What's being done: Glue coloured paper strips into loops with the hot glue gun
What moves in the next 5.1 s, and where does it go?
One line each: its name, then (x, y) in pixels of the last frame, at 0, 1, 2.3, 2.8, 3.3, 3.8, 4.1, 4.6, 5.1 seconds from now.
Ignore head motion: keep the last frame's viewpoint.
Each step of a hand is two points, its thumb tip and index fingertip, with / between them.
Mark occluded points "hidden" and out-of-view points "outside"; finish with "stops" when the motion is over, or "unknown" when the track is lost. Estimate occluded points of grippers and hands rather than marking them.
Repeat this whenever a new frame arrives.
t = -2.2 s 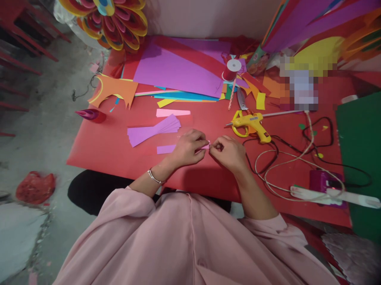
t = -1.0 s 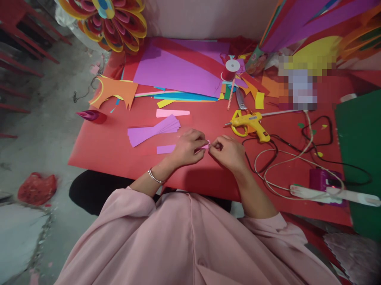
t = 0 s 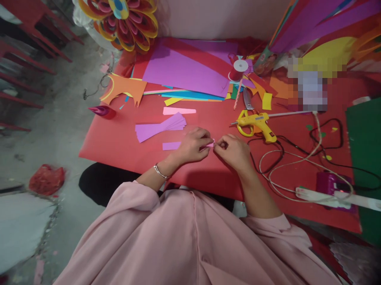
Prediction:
yellow hot glue gun: (258, 121) (258, 121) (255, 122) (246, 130) (239, 132) stops
purple paper strip: (173, 146) (183, 144) (210, 140) stops
left hand: (207, 146)/(214, 144) (151, 135)/(158, 135) (213, 144)/(211, 139) stops
right hand: (217, 145)/(220, 148) (209, 146)/(213, 135) (248, 128)/(264, 122) (247, 139)/(255, 128) (242, 140)/(244, 130) stops

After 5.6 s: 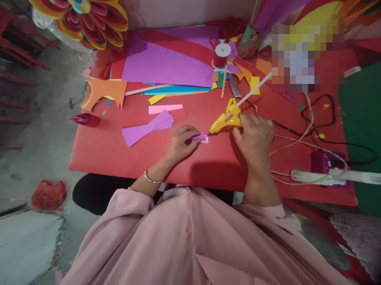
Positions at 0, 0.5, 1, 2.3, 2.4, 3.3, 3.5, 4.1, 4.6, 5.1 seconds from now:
yellow hot glue gun: (229, 118) (229, 117) (230, 119) (230, 118) (230, 118) (247, 107) (245, 110) (248, 110) stops
right hand: (237, 126)/(236, 115) (236, 126)/(236, 114) (236, 127)/(236, 116) (237, 127)/(237, 116) (236, 127)/(237, 116) (239, 116)/(254, 108) (236, 117)/(256, 111) (205, 142)/(202, 123) (203, 141)/(202, 124) (202, 140)/(201, 124)

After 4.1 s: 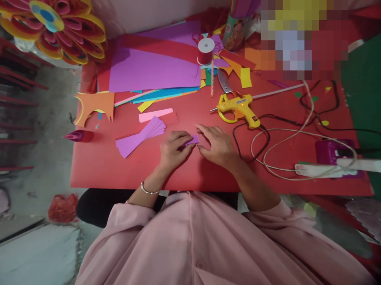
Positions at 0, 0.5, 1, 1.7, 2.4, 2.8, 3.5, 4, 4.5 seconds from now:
right hand: (199, 144)/(193, 125) (197, 144)/(193, 126) (196, 143)/(193, 127) (199, 144)/(194, 131) (202, 140)/(202, 143) stops

